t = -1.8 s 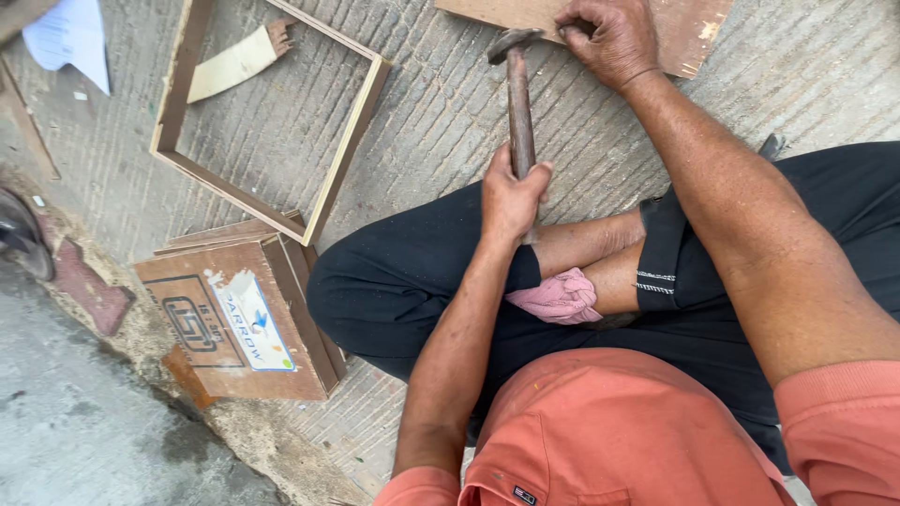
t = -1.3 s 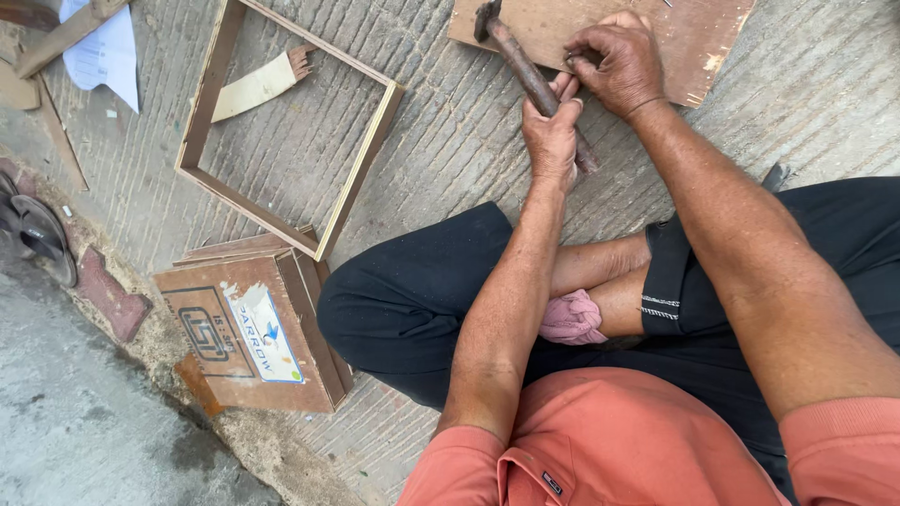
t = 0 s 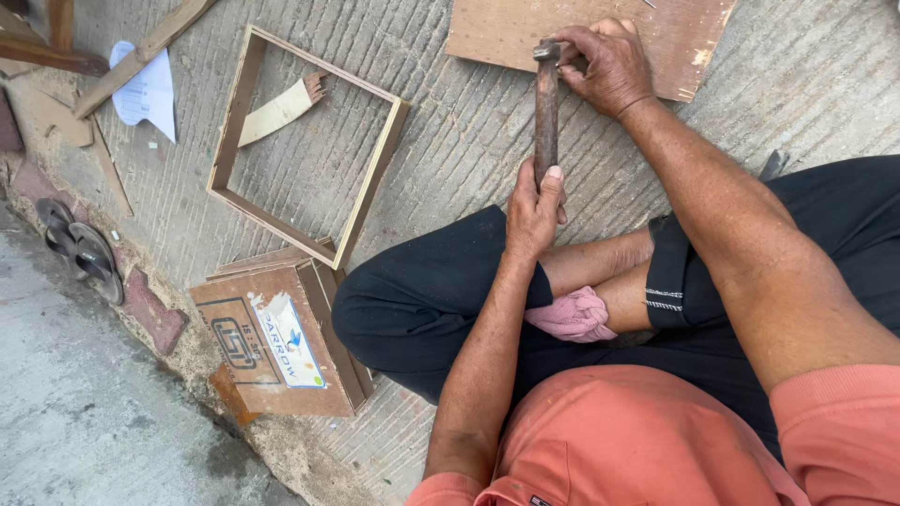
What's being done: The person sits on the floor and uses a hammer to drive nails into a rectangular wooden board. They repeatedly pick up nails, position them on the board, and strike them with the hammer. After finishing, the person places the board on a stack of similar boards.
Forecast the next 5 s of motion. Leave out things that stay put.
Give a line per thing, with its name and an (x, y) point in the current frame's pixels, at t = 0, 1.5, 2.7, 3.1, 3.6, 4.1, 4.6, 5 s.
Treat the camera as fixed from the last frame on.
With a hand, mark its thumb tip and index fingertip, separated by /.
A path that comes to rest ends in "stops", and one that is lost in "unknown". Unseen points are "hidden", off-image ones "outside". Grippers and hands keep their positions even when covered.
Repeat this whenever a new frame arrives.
hammer with wooden handle: (546, 115) (550, 123) (517, 129) (531, 139) (544, 110) (528, 131) (506, 162) (498, 163)
small steel nail: hidden hidden hidden hidden hidden hidden (630, 3) (621, 29)
left hand: (556, 169)/(549, 159) (557, 162)/(540, 154) (555, 172)/(545, 168) (560, 163)/(552, 167) (557, 164)/(549, 175) (538, 173)/(541, 191) (526, 170)/(534, 182) (523, 169)/(531, 180)
right hand: (565, 68)/(558, 42) (601, 54)/(574, 12) (605, 51)/(582, 3) (609, 52)/(585, 2) (601, 41)/(580, 6) (591, 53)/(585, 27) (644, 9)/(647, 6) (621, 33)/(632, 17)

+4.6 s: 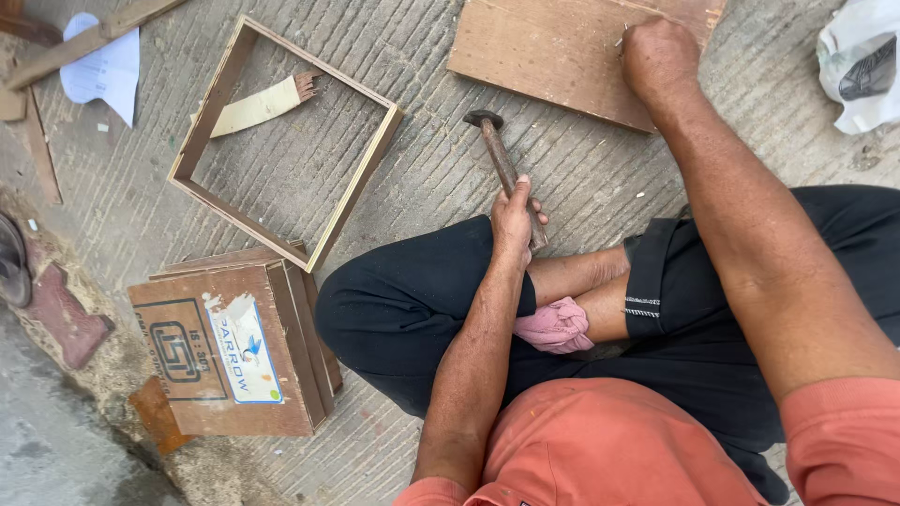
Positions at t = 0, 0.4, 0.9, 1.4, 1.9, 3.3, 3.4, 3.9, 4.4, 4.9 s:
hammer with wooden handle: (505, 169) (498, 168) (496, 168) (496, 165) (499, 164) (506, 114) (514, 109) (514, 115) (510, 99) (520, 124)
small steel nail: (620, 42) (614, 62) (517, 75) (514, 77) (516, 75) hidden hidden hidden hidden hidden
left hand: (524, 178)/(529, 191) (523, 175)/(528, 188) (520, 174)/(525, 187) (523, 172)/(528, 184) (527, 174)/(531, 186) (526, 171)/(508, 151) (531, 165)/(511, 149) (531, 158)/(510, 147) (532, 164)/(511, 144) (532, 162)/(516, 163)
right hand: (631, 49)/(633, 46) (614, 65)/(623, 53) (517, 76)/(517, 70) (516, 78)/(518, 70) (518, 77)/(520, 69) (536, 71)/(526, 32) (552, 70)/(534, 23) (562, 69)/(537, 19) (561, 66)/(537, 19) (564, 63)/(543, 12)

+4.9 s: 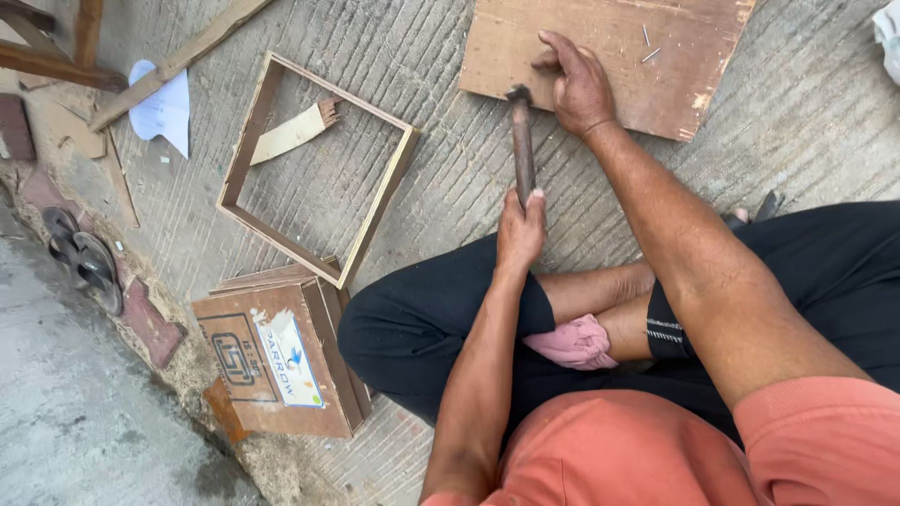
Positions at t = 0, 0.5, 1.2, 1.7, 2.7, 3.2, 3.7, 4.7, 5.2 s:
hammer with wooden handle: (523, 150) (508, 153) (509, 183) (503, 183) (512, 198) stops
small steel nail: (651, 56) (651, 56) (651, 55) (670, 61) (715, 73) (685, 98) (671, 108) hidden hidden
left hand: (536, 189)/(523, 188) (536, 194)/(526, 188) (530, 197)/(536, 208) (536, 195)/(541, 211) stops
right hand: (571, 80)/(543, 32) (572, 84)/(548, 32) (639, 57)/(644, 45) (645, 39)/(655, 40) (703, 115)/(699, 92) (680, 115)/(682, 99) (663, 118)/(678, 105) unknown

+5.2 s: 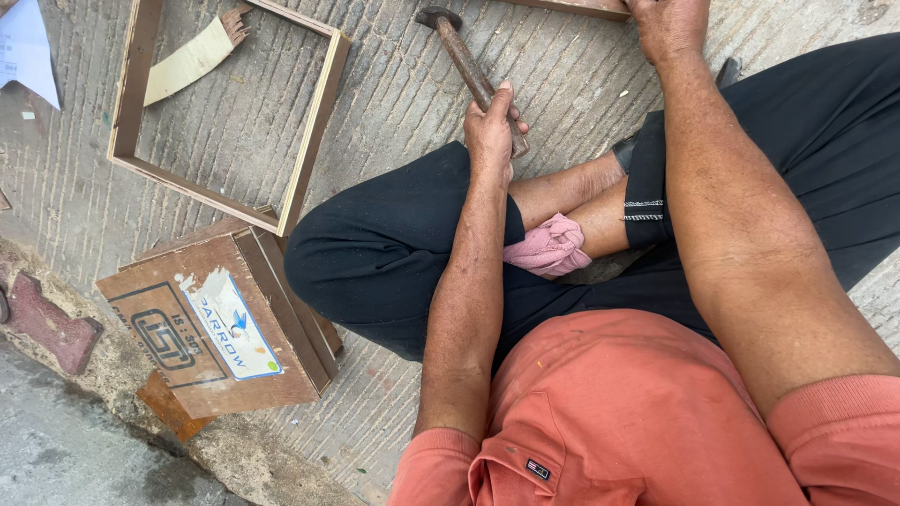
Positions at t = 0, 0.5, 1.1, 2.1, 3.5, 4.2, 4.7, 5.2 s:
hammer with wooden handle: (471, 73) (472, 73) (493, 55) (622, 21) (619, 45) (602, 35) (611, 51) (584, 111)
small steel nail: hidden hidden (631, 1) outside outside hidden hidden hidden
left hand: (506, 75)/(506, 92) (509, 74)/(506, 91) (536, 104)/(521, 111) (613, 106)/(593, 77) (608, 108)/(587, 96) (600, 102)/(578, 97) (602, 107)/(576, 98) (578, 162)/(550, 156)

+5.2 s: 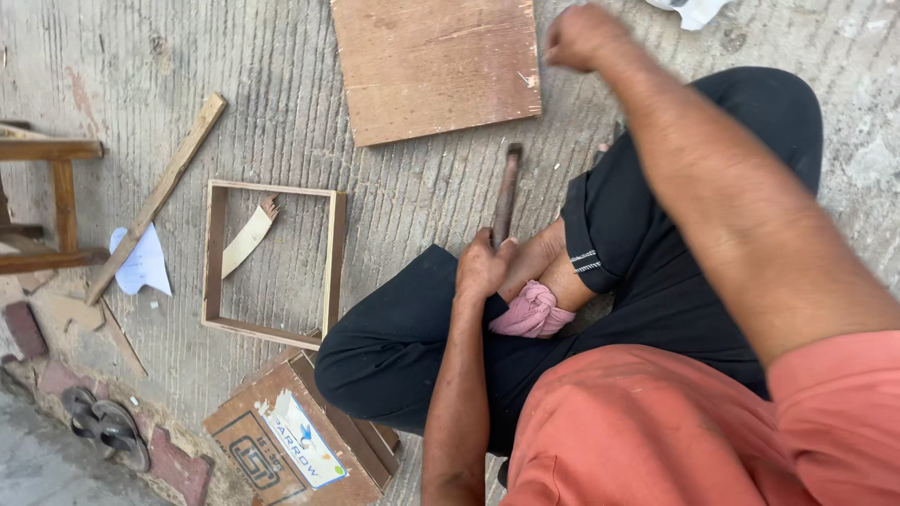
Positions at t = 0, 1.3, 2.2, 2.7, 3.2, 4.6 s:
hammer with wooden handle: (505, 201) (504, 192) (445, 191) (445, 188) (463, 161) (467, 158)
small steel nail: (523, 77) hidden (418, 135) (420, 137) (427, 132) hidden
left hand: (511, 240)/(495, 239) (515, 233)/(498, 229) (470, 218)/(472, 224) (472, 219)/(473, 226) (482, 205)/(479, 200) (478, 200)/(468, 194)
right hand: (541, 65)/(551, 56) (501, 76)/(509, 57) (467, 116)/(467, 108) (468, 117)/(468, 109) (478, 118)/(460, 90) (502, 126)/(481, 78)

